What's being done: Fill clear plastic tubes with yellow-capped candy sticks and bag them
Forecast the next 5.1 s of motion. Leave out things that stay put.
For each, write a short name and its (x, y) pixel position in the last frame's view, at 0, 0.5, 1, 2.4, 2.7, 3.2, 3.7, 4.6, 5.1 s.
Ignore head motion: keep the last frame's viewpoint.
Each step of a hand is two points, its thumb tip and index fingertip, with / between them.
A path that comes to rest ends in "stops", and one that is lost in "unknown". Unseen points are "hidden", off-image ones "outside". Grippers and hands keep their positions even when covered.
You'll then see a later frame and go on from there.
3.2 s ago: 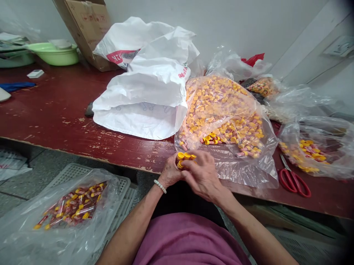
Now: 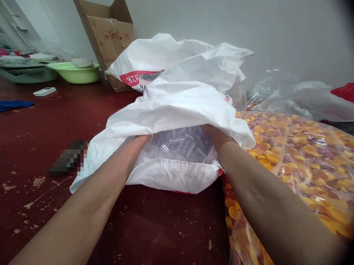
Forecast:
white woven sack of tubes: hidden hidden (167, 173) (167, 187) stops

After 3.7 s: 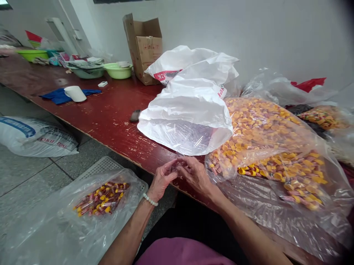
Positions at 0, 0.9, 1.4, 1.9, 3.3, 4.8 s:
bunch of clear plastic tubes: (177, 169) (143, 166) (161, 168) (187, 175) (192, 183) (221, 206)
left hand: (181, 172)/(181, 160) (150, 169)/(150, 156) (172, 173)/(170, 160) (189, 182)/(186, 163) (199, 187)/(195, 170) (231, 222)/(223, 196)
right hand: (181, 167)/(177, 161) (169, 157)/(163, 151) (197, 171)/(197, 158) (193, 184)/(191, 173) (202, 189)/(202, 172) (221, 237)/(226, 205)

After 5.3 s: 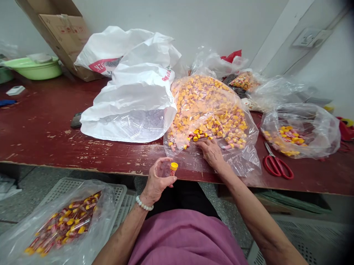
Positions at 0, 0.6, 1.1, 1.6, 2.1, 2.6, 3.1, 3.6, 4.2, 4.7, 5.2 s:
bunch of clear plastic tubes: (167, 170) (175, 173) (167, 170) (174, 172) (169, 169) (168, 170) (174, 172) (171, 174) (171, 171) (171, 175) (168, 174)
left hand: (178, 177)/(172, 161) (184, 184)/(182, 167) (175, 179)/(170, 163) (180, 182)/(181, 166) (176, 180)/(172, 164) (174, 178)/(171, 163) (178, 181)/(179, 165) (178, 181)/(178, 168) (176, 181)/(177, 165) (177, 183)/(179, 170) (177, 184)/(176, 170)
right hand: (203, 146)/(197, 144) (188, 165)/(180, 164) (183, 148)/(183, 147) (187, 171)/(177, 165) (183, 161)/(179, 158) (191, 142)/(189, 140) (189, 151)/(188, 149) (173, 176)/(169, 171) (192, 155)/(186, 153) (176, 176)/(167, 171) (167, 195)/(164, 177)

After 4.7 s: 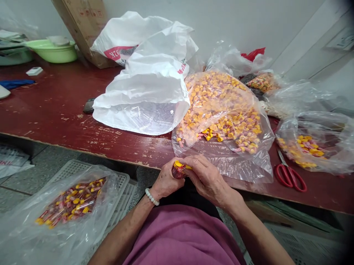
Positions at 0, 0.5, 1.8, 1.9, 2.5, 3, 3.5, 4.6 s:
bunch of clear plastic tubes: (179, 170) (176, 169) (141, 187) (130, 186) (59, 209) hidden hidden hidden
left hand: (183, 178)/(187, 166) (184, 180)/(184, 166) (153, 195)/(153, 187) (135, 191)/(137, 182) (64, 200)/(67, 197) (97, 191)/(95, 189) (146, 141)/(153, 133) (149, 153)/(152, 137)
right hand: (186, 172)/(177, 165) (174, 189)/(173, 171) (147, 209)/(144, 176) (146, 207)/(142, 176) (155, 144)/(148, 138) (164, 128)/(163, 126) (164, 131)/(162, 129) (150, 149)/(146, 144)

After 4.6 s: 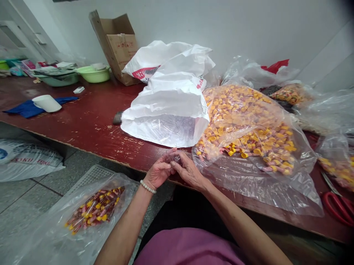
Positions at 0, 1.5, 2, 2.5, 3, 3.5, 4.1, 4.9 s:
bunch of clear plastic tubes: (173, 160) (155, 159) (163, 163) (151, 157) (152, 156) (165, 161) (161, 160) (170, 164)
left hand: (172, 166)/(175, 150) (160, 159)/(161, 150) (165, 159)/(169, 153) (158, 160)/(154, 150) (161, 160)/(154, 150) (175, 167)/(168, 154) (170, 166)/(162, 152) (181, 171)/(173, 155)
right hand: (173, 162)/(169, 157) (182, 145)/(177, 143) (176, 165)/(166, 161) (171, 144)/(162, 140) (167, 150)/(165, 144) (169, 166)/(170, 150) (162, 166)/(159, 151) (238, 157)/(233, 155)

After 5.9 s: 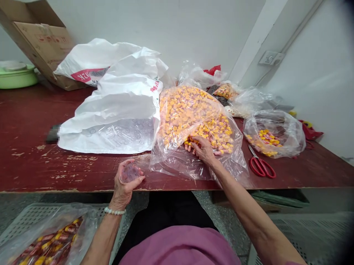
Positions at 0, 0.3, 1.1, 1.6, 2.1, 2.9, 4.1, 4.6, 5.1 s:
bunch of clear plastic tubes: (129, 173) (134, 174) (144, 177) (151, 182) (156, 183) (149, 181) (158, 179) (157, 179) (165, 185)
left hand: (144, 177)/(134, 161) (149, 178)/(138, 162) (156, 183)/(147, 166) (161, 189)/(156, 170) (161, 193)/(161, 172) (158, 195)/(155, 170) (165, 191)/(163, 171) (163, 191)/(160, 169) (167, 198)/(171, 172)
right hand: (193, 142)/(191, 139) (211, 143)/(207, 140) (191, 152)/(190, 150) (179, 163)/(176, 160) (177, 174)/(164, 165) (180, 151)/(181, 148) (173, 181)/(163, 179) (195, 152)/(194, 152) (172, 176)/(162, 171)

